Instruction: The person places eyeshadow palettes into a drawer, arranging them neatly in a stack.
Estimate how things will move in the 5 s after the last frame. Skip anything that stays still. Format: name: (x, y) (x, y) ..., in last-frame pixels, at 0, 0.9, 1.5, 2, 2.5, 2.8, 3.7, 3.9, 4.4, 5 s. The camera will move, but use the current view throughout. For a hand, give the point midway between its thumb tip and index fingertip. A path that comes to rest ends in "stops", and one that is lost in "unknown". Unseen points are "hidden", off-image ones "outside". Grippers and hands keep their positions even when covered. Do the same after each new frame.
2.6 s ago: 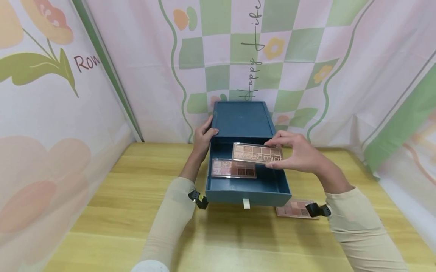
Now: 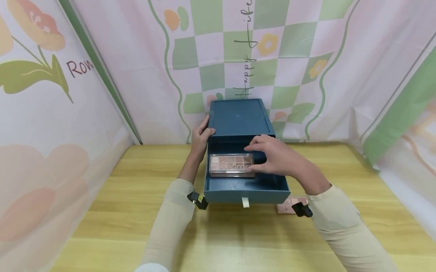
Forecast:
right hand: (255, 161) (286, 157) (303, 169) (314, 182) (316, 190) (316, 195) (313, 205) stops

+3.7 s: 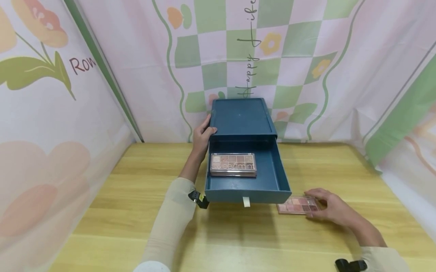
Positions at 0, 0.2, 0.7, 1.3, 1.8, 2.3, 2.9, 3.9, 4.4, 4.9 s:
pink and peach eyeshadow palette: (299, 206) (299, 205) (299, 206) (299, 207) (299, 205) (301, 202) (306, 196) (316, 180) (317, 171) (318, 163)
right hand: (314, 205) (313, 207) (314, 208) (314, 208) (315, 207) (317, 204) (323, 199) (337, 185) (339, 178) (341, 168)

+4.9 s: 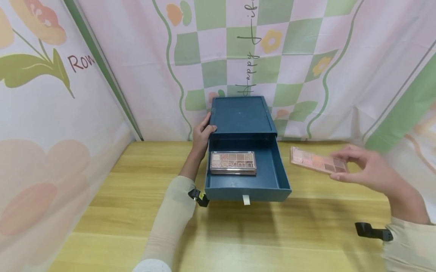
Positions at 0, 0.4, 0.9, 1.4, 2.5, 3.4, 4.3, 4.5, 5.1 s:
pink and peach eyeshadow palette: (318, 162) (312, 156) (299, 153) (284, 149) (247, 149) (234, 154) (232, 156) stops
right hand: (340, 167) (334, 161) (321, 158) (305, 154) (267, 151) (253, 155) (251, 154) (254, 152) (277, 157)

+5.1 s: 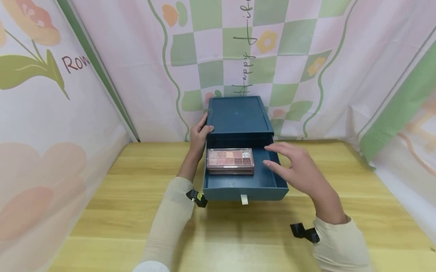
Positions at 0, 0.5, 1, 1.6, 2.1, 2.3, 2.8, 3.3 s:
pink and peach eyeshadow palette: (230, 158) (230, 158) (230, 158) (230, 158) (230, 158) (230, 155) (230, 143) (230, 136)
blue plastic drawer with pull tab: (245, 172) (245, 172) (245, 172) (245, 172) (244, 171) (245, 167) (242, 156) (241, 146)
right hand: (274, 156) (284, 180) (264, 203) (249, 205) (245, 199) (246, 195) (243, 176) (243, 158)

